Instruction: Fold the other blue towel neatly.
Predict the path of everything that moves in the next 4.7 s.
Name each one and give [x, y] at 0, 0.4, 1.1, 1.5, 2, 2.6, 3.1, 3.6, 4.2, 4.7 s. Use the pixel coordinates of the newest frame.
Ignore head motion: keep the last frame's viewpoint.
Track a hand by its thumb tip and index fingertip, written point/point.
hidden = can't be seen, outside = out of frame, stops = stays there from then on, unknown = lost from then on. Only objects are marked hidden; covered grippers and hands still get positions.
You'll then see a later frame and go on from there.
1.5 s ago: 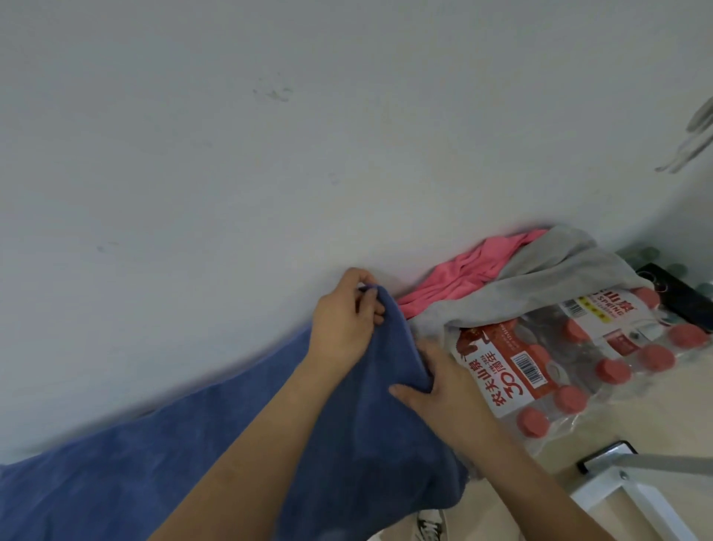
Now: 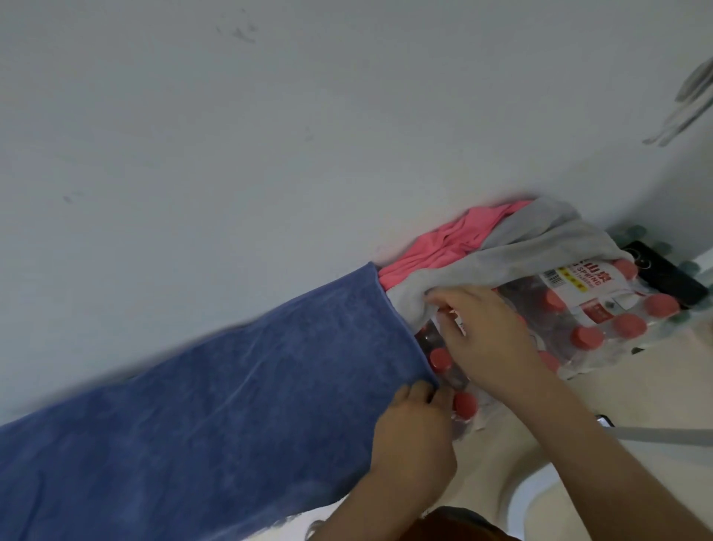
blue towel: [217, 429] [215, 439] [230, 443] [178, 460] [54, 524] outside [74, 538] [82, 522] [76, 513] [40, 521]
left hand: [440, 421]/[454, 380] [451, 401]/[442, 374] [426, 438]/[440, 425] [313, 479]/[337, 430] outside outside outside outside outside outside
right hand: [442, 313]/[428, 302] [369, 283]/[387, 281] [383, 273]/[371, 255] [337, 259]/[314, 255] outside outside outside outside outside outside

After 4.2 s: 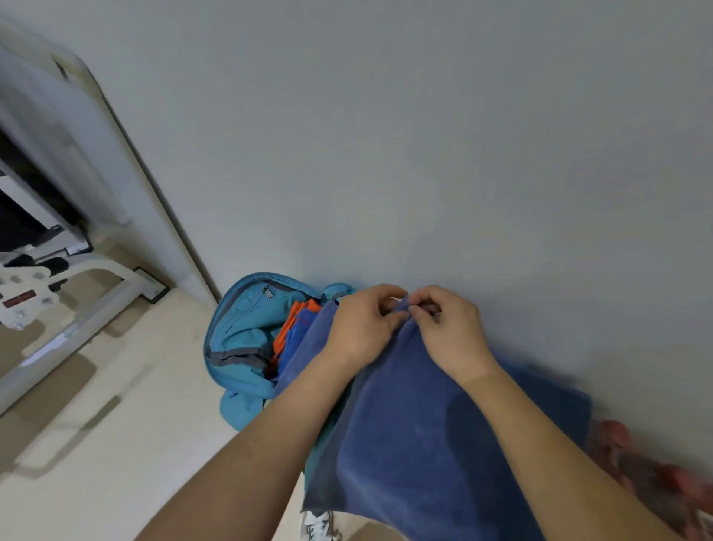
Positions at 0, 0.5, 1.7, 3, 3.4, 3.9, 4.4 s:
blue towel: [440, 441] [448, 437] outside [525, 488] [522, 478] [544, 491] [531, 496]
left hand: [404, 314]/[404, 295] [411, 326]/[398, 312] [533, 488]/[558, 533] [483, 333]/[473, 337] [488, 323]/[475, 326] [455, 435]/[448, 445] [402, 522]/[382, 518]
right hand: [415, 308]/[405, 306] [426, 292]/[420, 289] outside [697, 453]/[697, 444] [680, 446]/[688, 448] outside outside

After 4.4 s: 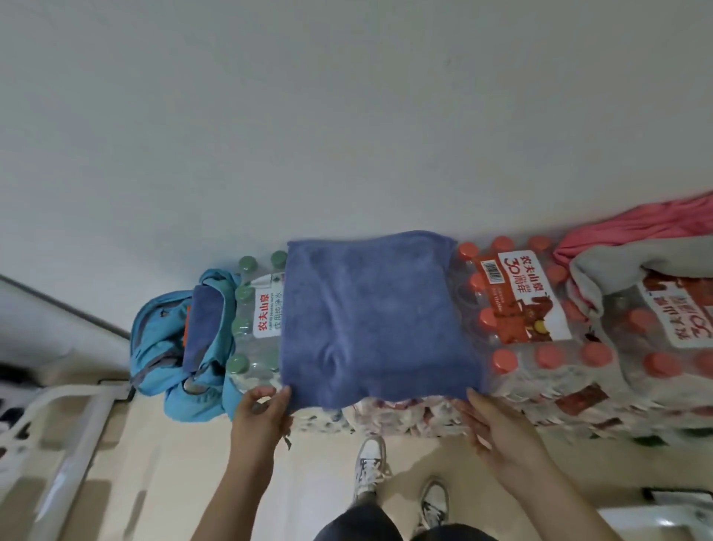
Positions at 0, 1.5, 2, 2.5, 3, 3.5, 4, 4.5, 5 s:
blue towel: [373, 321] [363, 334] [367, 308] [369, 311] [352, 304] [348, 306] [358, 307] [306, 313] [249, 320]
left hand: [287, 389]/[276, 396] [245, 353]/[250, 355] [273, 279]/[272, 281] [283, 275]/[283, 271] [281, 328]/[264, 302] [279, 339]/[270, 367] [280, 320]/[267, 321] [220, 334]/[214, 298] [156, 338]/[151, 306]
right hand: [465, 394]/[462, 393] [483, 312]/[477, 319] [450, 239]/[451, 249] [300, 270]/[288, 246] [281, 279]/[279, 280] [272, 276]/[271, 275] [268, 277]/[269, 277] [239, 322]/[259, 292] [199, 330]/[213, 301]

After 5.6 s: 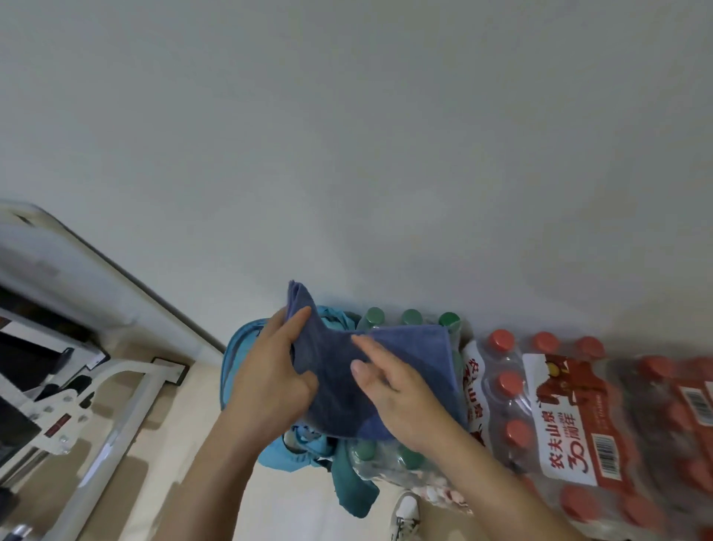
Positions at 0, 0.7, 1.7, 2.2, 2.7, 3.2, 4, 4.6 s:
blue towel: [368, 374] [394, 391] [407, 398] [405, 396] [402, 399] [399, 400] [595, 353] [572, 452]
left hand: [307, 369]/[311, 302] [382, 361]/[407, 362] [442, 339]/[437, 338] [441, 330]/[458, 336] [433, 342]/[456, 338] [423, 345]/[449, 335] [543, 380]/[600, 332] [604, 467]/[599, 425]
right hand: [352, 358]/[347, 334] [390, 379]/[384, 354] [454, 397]/[467, 393] [452, 388]/[457, 396] [438, 402]/[460, 406] [431, 390]/[453, 388] [658, 405]/[654, 398] [633, 518]/[604, 490]

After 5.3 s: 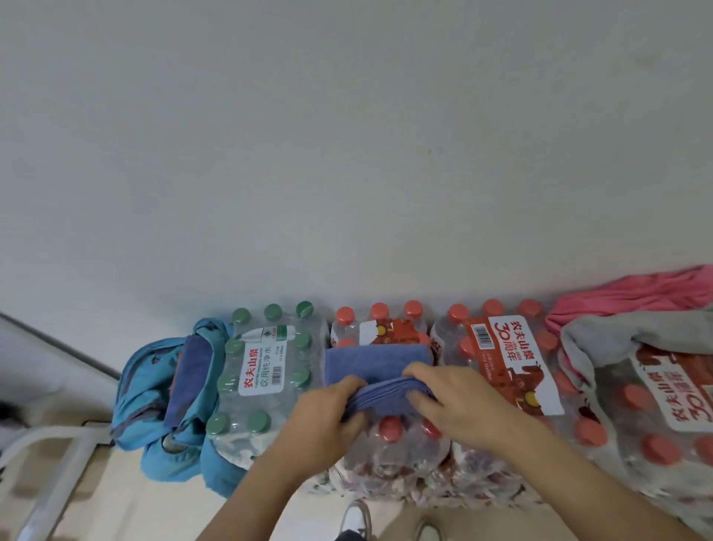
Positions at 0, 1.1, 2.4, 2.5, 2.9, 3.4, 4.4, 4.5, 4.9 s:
blue towel: [379, 377] [394, 363] [362, 336] [350, 334] [289, 362] [111, 417] [134, 383] [140, 388] [136, 379]
turquoise backpack: [175, 402] [175, 402] [175, 402] [175, 402] [175, 402] [175, 402] [138, 401] [135, 403] [141, 399]
left hand: [365, 411]/[370, 403] [361, 364]/[371, 354] [344, 351]/[346, 354] [360, 364]/[354, 356] [299, 365]/[264, 363] [110, 435]/[84, 391] [155, 400]/[134, 346] [154, 404]/[146, 350] [146, 394]/[152, 343]
right hand: [404, 388]/[405, 386] [410, 345]/[418, 338] [398, 342]/[397, 325] [392, 344]/[384, 328] [330, 392]/[342, 365] [220, 391]/[204, 361] [187, 334]/[186, 350] [183, 340]/[178, 351] [171, 338]/[185, 301]

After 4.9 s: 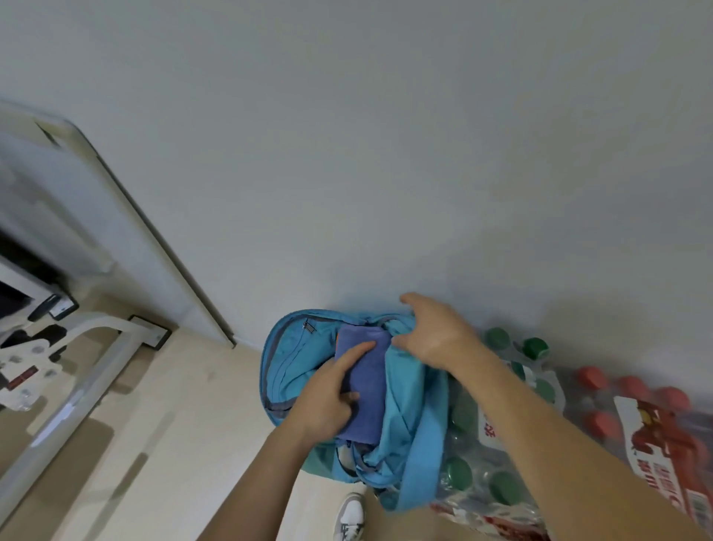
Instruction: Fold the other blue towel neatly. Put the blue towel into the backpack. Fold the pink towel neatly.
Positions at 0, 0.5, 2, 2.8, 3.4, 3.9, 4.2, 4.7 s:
blue towel: [363, 382] [403, 385] [463, 470] hidden hidden hidden hidden hidden
turquoise backpack: [351, 399] [386, 400] [472, 442] hidden hidden hidden hidden hidden
left hand: [348, 390]/[378, 338] [419, 410]/[424, 361] [544, 366]/[593, 380] outside outside outside outside unknown
right hand: [394, 336]/[403, 290] [468, 338]/[474, 321] [674, 450]/[664, 423] outside outside outside outside outside

